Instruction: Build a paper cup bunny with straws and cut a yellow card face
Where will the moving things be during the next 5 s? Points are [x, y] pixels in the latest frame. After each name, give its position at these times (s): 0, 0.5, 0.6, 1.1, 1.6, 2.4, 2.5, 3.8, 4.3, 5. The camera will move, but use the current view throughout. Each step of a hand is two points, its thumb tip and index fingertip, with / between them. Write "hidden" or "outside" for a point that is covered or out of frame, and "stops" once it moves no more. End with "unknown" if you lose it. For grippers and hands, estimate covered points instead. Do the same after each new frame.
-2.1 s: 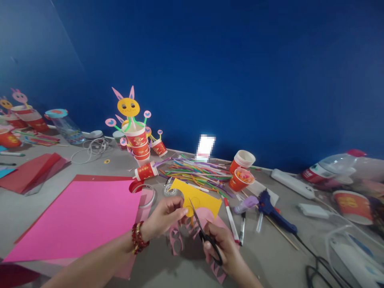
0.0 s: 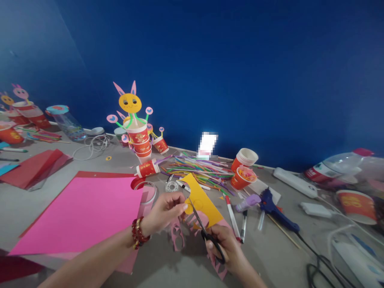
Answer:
yellow card sheet: [200, 200] [201, 201] [201, 201] [201, 201] [203, 205] [205, 206] [205, 206] [206, 206] [207, 207] [208, 209]
left hand: [191, 204]/[181, 211] [189, 203]/[182, 211] [189, 203]/[181, 210] [188, 203]/[184, 214] [191, 210]/[186, 221] [195, 213]/[188, 225] [195, 213]/[189, 225] [194, 212]/[188, 224] [193, 210]/[186, 222] [193, 209]/[184, 220]
right hand: [206, 240]/[213, 246] [205, 240]/[214, 248] [206, 240]/[213, 249] [206, 242]/[204, 247] [206, 245]/[203, 245] [204, 242]/[204, 244] [204, 241]/[203, 244] [206, 241]/[206, 246] stops

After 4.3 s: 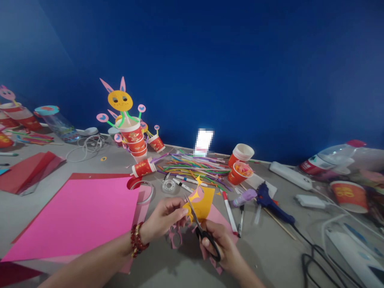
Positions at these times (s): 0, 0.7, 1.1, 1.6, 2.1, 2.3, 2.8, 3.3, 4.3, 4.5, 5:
black-handled scissors: [199, 227] [199, 227] [199, 227] [200, 228] [200, 227] [203, 229] [206, 224] [210, 223] stops
yellow card sheet: [203, 204] [204, 206] [204, 208] [204, 210] [206, 211] [208, 212] [212, 210] [215, 209] stops
left hand: [189, 208]/[182, 220] [189, 207]/[180, 218] [190, 210]/[182, 219] [191, 210]/[183, 221] [193, 212]/[184, 221] [193, 214]/[185, 222] [197, 211]/[190, 218] [202, 208]/[194, 217] [200, 208]/[192, 218] [199, 207]/[191, 216] [197, 206]/[190, 215]
right hand: [202, 237]/[204, 245] [202, 239]/[204, 244] [202, 242]/[206, 242] [203, 245]/[207, 242] [203, 247]/[206, 243] [207, 244]/[208, 246] [210, 241]/[212, 240] [216, 238]/[219, 238] stops

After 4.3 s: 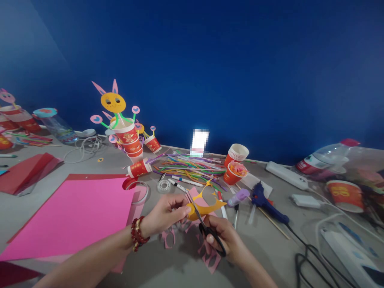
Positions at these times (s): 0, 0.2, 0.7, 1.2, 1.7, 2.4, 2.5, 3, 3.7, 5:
black-handled scissors: [202, 222] [201, 222] [201, 221] [201, 221] [201, 221] [201, 222] [201, 222] [202, 222] [215, 212] [212, 221]
yellow card sheet: [206, 209] [206, 210] [206, 211] [206, 212] [206, 212] [206, 213] [205, 212] [204, 212] [187, 202] [186, 205]
small yellow card circle: hidden hidden hidden hidden hidden [189, 207] [188, 207] [188, 207] hidden [186, 243]
left hand: [191, 207]/[184, 217] [191, 206]/[183, 216] [188, 206]/[182, 214] [188, 204]/[181, 214] [188, 204]/[180, 213] [188, 203]/[180, 211] [188, 202]/[180, 211] [188, 202]/[179, 211] [185, 194]/[180, 204] [182, 194]/[187, 193]
right hand: [205, 237]/[210, 237] [205, 236]/[210, 238] [205, 236]/[211, 237] [206, 235]/[212, 237] [205, 236]/[212, 237] [205, 237]/[214, 237] [205, 238]/[214, 236] [206, 237]/[214, 237] [217, 221]/[214, 222] [203, 220]/[211, 225]

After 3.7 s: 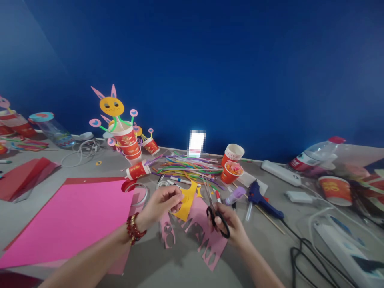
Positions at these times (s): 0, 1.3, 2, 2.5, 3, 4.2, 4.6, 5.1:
black-handled scissors: [213, 210] [211, 218] [201, 214] [205, 214] stops
yellow card sheet: [186, 201] [185, 205] [186, 174] [193, 191] stops
left hand: [184, 194]/[179, 204] [181, 194]/[186, 193] [180, 181]/[176, 181] [193, 198]/[192, 205] [195, 201]/[189, 209] [197, 202]/[198, 206] [197, 201]/[196, 205] [197, 200]/[199, 203]
right hand: [215, 218]/[212, 219] [202, 218]/[209, 223] [200, 225]/[206, 226] [209, 224]/[208, 227] [211, 227]/[202, 230] [209, 229]/[204, 232] stops

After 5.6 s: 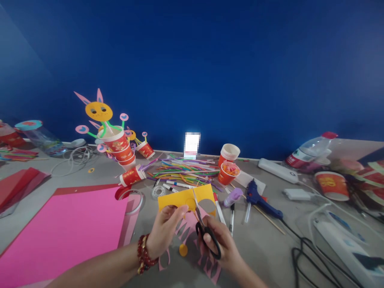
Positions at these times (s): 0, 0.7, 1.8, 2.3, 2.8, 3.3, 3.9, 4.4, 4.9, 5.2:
right hand: [205, 235]/[206, 240] [205, 236]/[206, 241] [205, 235]/[207, 242] [206, 236]/[208, 242] [206, 237]/[211, 247] [207, 238]/[210, 242] [204, 239]/[208, 239] [206, 237]/[204, 241] stops

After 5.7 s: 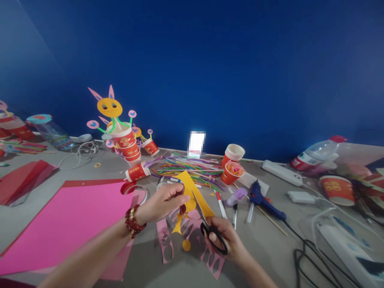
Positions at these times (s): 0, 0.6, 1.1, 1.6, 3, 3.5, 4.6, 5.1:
black-handled scissors: [205, 222] [206, 223] [206, 221] [204, 220] [205, 220] [205, 221] [205, 222] [210, 216]
yellow card sheet: [193, 192] [194, 192] [197, 191] [200, 194] [203, 195] [203, 196] [203, 196] [211, 191]
left hand: [188, 196]/[179, 203] [188, 195]/[177, 202] [190, 194]/[187, 202] [189, 195]/[184, 205] [192, 199]/[186, 208] [190, 200]/[185, 208] [189, 198]/[186, 207] [193, 209]/[186, 221]
right hand: [209, 233]/[210, 239] [210, 235]/[212, 241] [210, 232]/[211, 237] [208, 232]/[205, 233] [211, 233]/[206, 235] [210, 234]/[211, 236] [210, 237]/[212, 236] [213, 227]/[212, 231]

